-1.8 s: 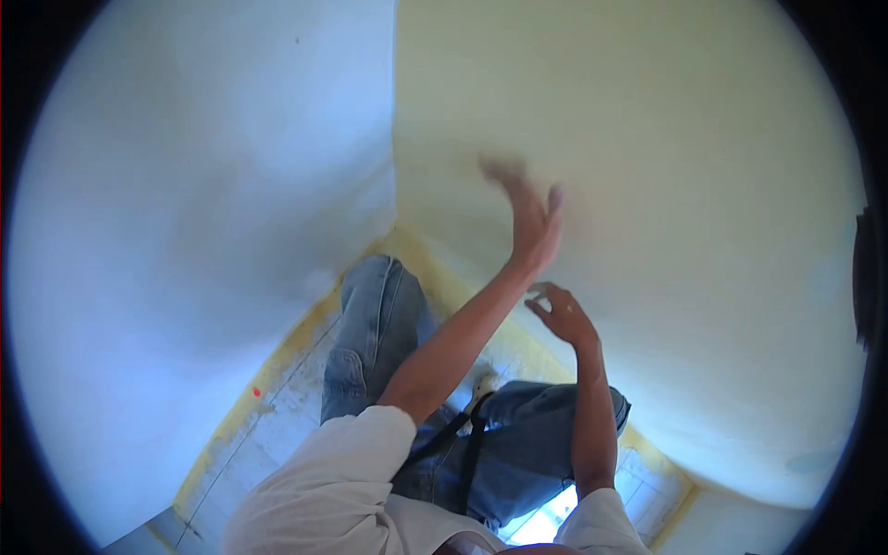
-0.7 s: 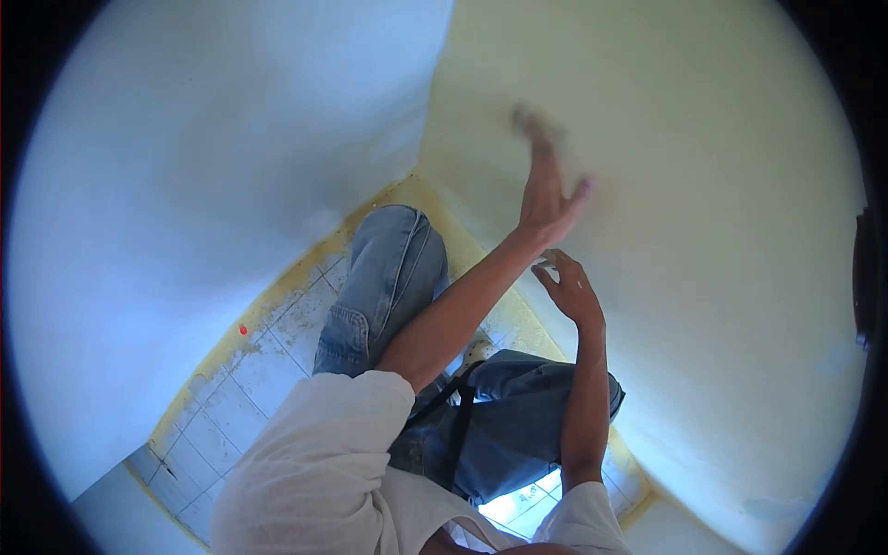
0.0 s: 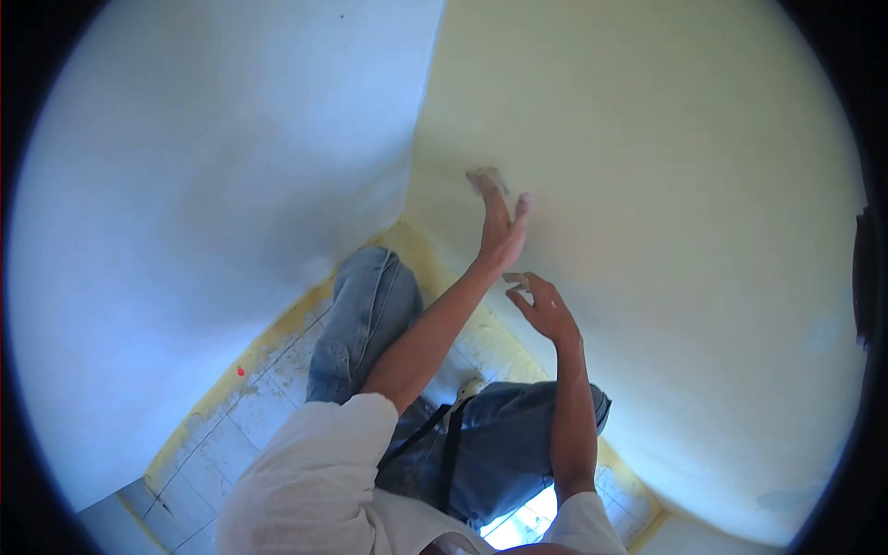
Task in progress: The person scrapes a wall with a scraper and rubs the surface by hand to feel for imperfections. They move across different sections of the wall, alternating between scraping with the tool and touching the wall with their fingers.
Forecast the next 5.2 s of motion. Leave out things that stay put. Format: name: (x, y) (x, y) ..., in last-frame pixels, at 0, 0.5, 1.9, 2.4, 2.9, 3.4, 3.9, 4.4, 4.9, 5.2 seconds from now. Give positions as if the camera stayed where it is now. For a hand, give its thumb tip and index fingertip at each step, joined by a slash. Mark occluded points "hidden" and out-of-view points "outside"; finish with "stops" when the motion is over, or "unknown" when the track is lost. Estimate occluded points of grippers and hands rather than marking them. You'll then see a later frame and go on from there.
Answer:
gray sandpaper piece: (487, 182) (506, 141) (521, 129) (509, 136) (512, 127) (538, 117) (514, 112) (493, 111) (509, 164) (500, 142)
left hand: (529, 194)/(489, 168) (540, 186)/(497, 149) (570, 185)/(517, 125) (498, 151)/(503, 133) (469, 137)/(473, 128) (462, 167)/(433, 145) (449, 157)/(433, 147) (432, 164)/(422, 159) (441, 173)/(425, 166) (446, 176)/(431, 174)
right hand: (511, 294)/(509, 279) (509, 299)/(507, 283) (509, 287)/(507, 272) (522, 242)/(517, 210) (553, 185)/(519, 139) (543, 178)/(520, 134) (510, 175)/(502, 125) (504, 169)/(482, 119) (534, 197)/(510, 173) (513, 178)/(495, 151)

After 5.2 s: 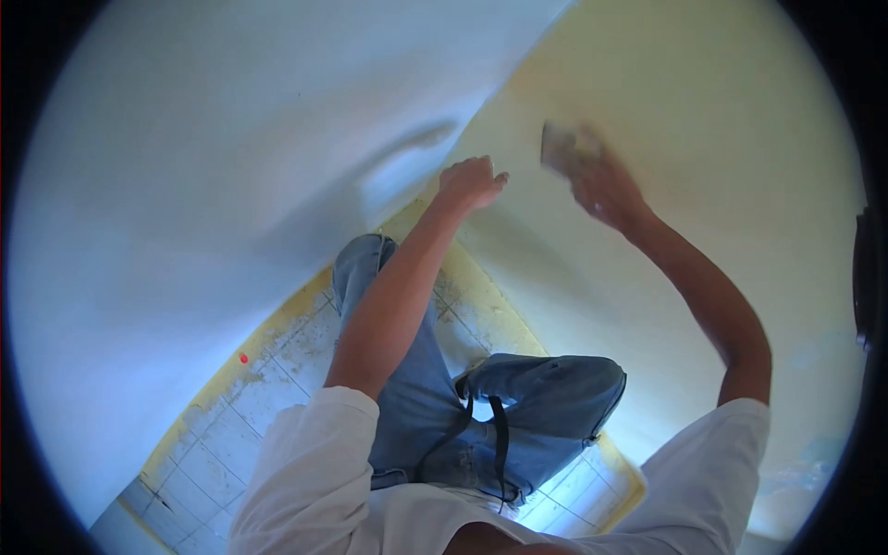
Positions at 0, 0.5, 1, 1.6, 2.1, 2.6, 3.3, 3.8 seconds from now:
gray sandpaper piece: (562, 150) (552, 172) (539, 161) (531, 105) (523, 128) (513, 118) (517, 123) (514, 137)
left hand: (505, 173)/(482, 166) (508, 173)/(489, 170) (500, 170)/(480, 166) (493, 166)/(475, 163) (484, 161)/(472, 162) (485, 167)/(474, 162) (488, 174)/(478, 168) (512, 131)/(493, 124)
right hand: (570, 185)/(556, 157) (562, 209)/(550, 172) (550, 182)/(540, 150) (535, 168)/(528, 133) (534, 154)/(521, 135) (526, 158)/(522, 143) (532, 161)/(539, 166) (534, 182)/(533, 168)

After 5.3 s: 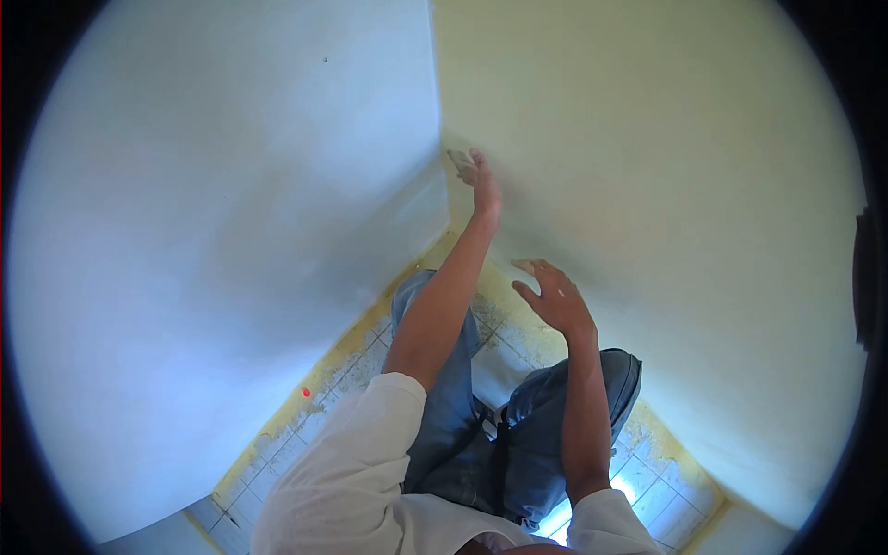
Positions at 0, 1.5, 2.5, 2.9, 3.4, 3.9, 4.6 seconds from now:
gray sandpaper piece: (462, 165) (467, 142) (497, 154) (491, 100) (518, 124) (562, 116) (529, 146)
left hand: (475, 148)/(459, 163) (485, 122)/(471, 128) (523, 169)/(494, 150) (519, 133)/(488, 108) (557, 170)/(519, 125) (599, 178)/(563, 124) (548, 170)/(532, 144)
right hand: (518, 284)/(518, 262) (513, 277)/(510, 257) (557, 241)/(559, 228) (563, 242)/(560, 230) (560, 239)/(557, 226) (630, 253)/(602, 247) (557, 250)/(559, 254)

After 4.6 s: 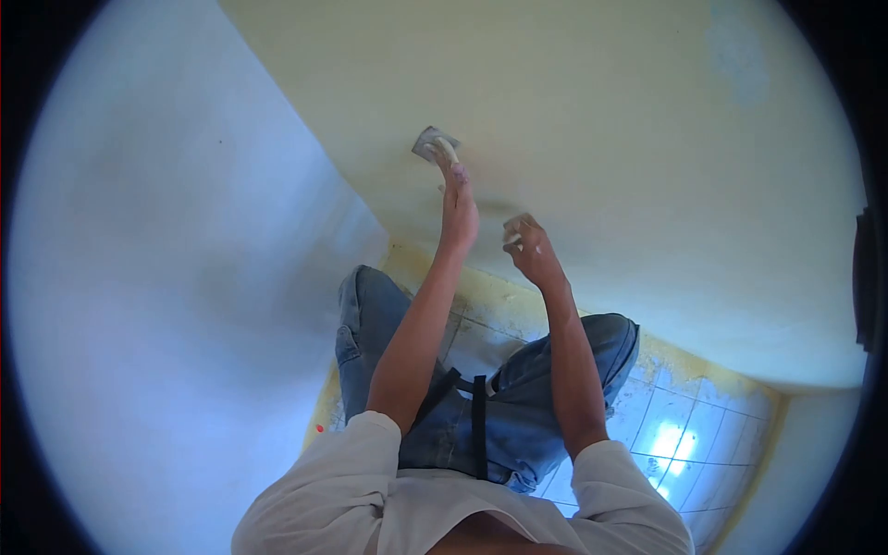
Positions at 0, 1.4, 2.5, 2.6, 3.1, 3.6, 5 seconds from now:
gray sandpaper piece: (436, 146) (466, 152) (539, 209) (540, 216) (501, 219) (501, 255) (475, 260)
left hand: (459, 161)/(440, 142) (527, 148)/(481, 144) (501, 189)/(494, 175) (480, 212)/(500, 205) (476, 231)/(471, 200) (478, 247)/(468, 226) (466, 254)/(463, 243)
right hand: (505, 233)/(508, 236) (525, 247)/(529, 241) (566, 229)/(545, 215) (564, 221)/(543, 209) (515, 227)/(505, 229) (500, 260)/(506, 242) (486, 266)/(490, 255)

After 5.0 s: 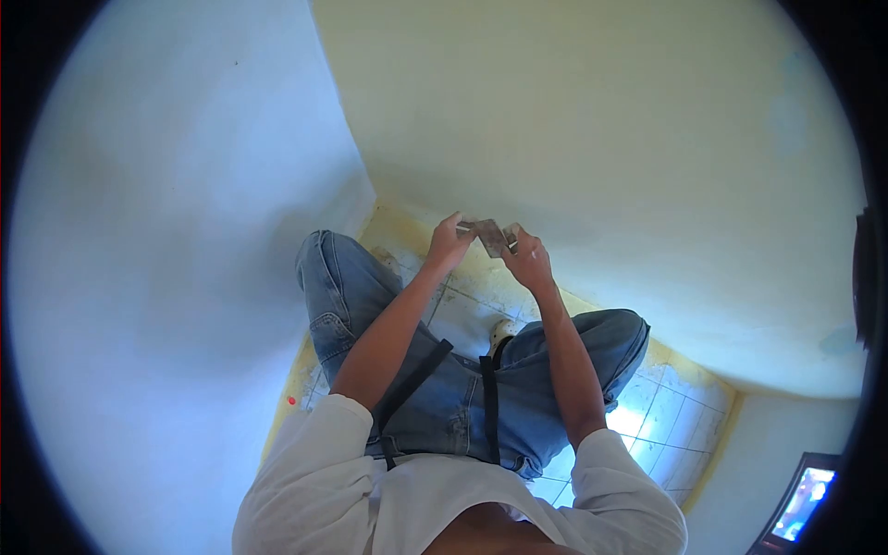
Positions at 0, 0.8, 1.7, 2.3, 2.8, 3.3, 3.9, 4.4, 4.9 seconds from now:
gray sandpaper piece: (488, 237) (577, 106) (570, 132) (529, 69) (476, 25) (467, 50) (433, 16) (403, 51) (397, 56)
left hand: (478, 230)/(474, 217) (465, 189)/(470, 181) (478, 187)/(487, 178) (479, 168)/(488, 162) (460, 158)/(470, 154) (445, 156)/(454, 148) (447, 158)/(453, 152) (444, 162)/(445, 154) (430, 173)/(426, 163)
right hand: (502, 244)/(506, 233) (604, 142)/(575, 121) (603, 134)/(571, 126) (556, 82)/(543, 77) (506, 32)/(483, 26) (492, 52)/(468, 50) (468, 32)/(454, 25) (430, 59)/(419, 56) (423, 74)/(413, 71)

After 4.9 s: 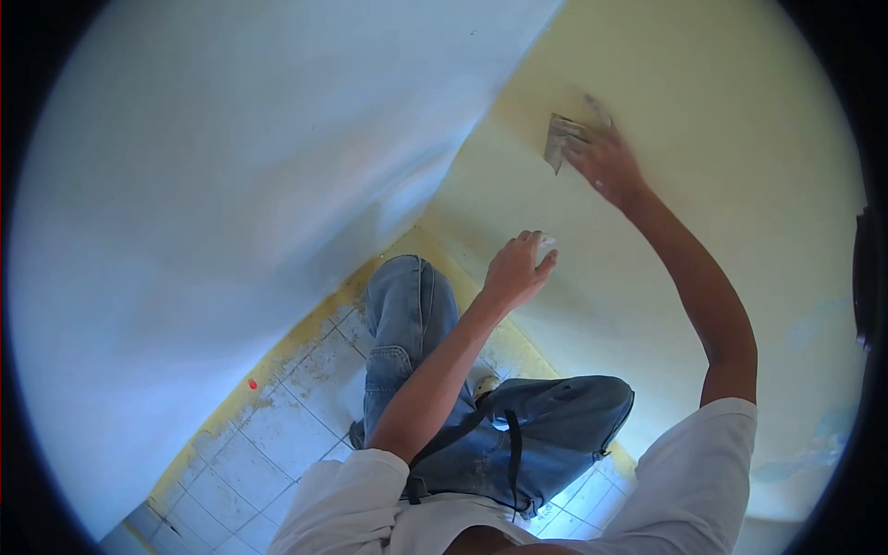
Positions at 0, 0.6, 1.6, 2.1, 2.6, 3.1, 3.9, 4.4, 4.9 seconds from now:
gray sandpaper piece: (562, 143) (553, 181) (584, 187) (599, 191) (607, 197) (631, 209) (650, 209) (664, 215) (688, 216)
left hand: (553, 254)/(545, 241) (534, 232)/(521, 216) (547, 237)/(534, 222) (548, 243)/(535, 226) (551, 248)/(540, 234) (557, 256)/(544, 240) (566, 270)/(555, 255) (574, 273)/(567, 257) (590, 275)/(586, 262)
right hand: (575, 170)/(567, 163) (570, 181)/(571, 182) (603, 182)/(596, 179) (615, 205)/(609, 200) (629, 212)/(620, 206) (647, 221)/(640, 216) (663, 217)/(655, 213) (683, 227)/(673, 218) (702, 233)/(690, 222)

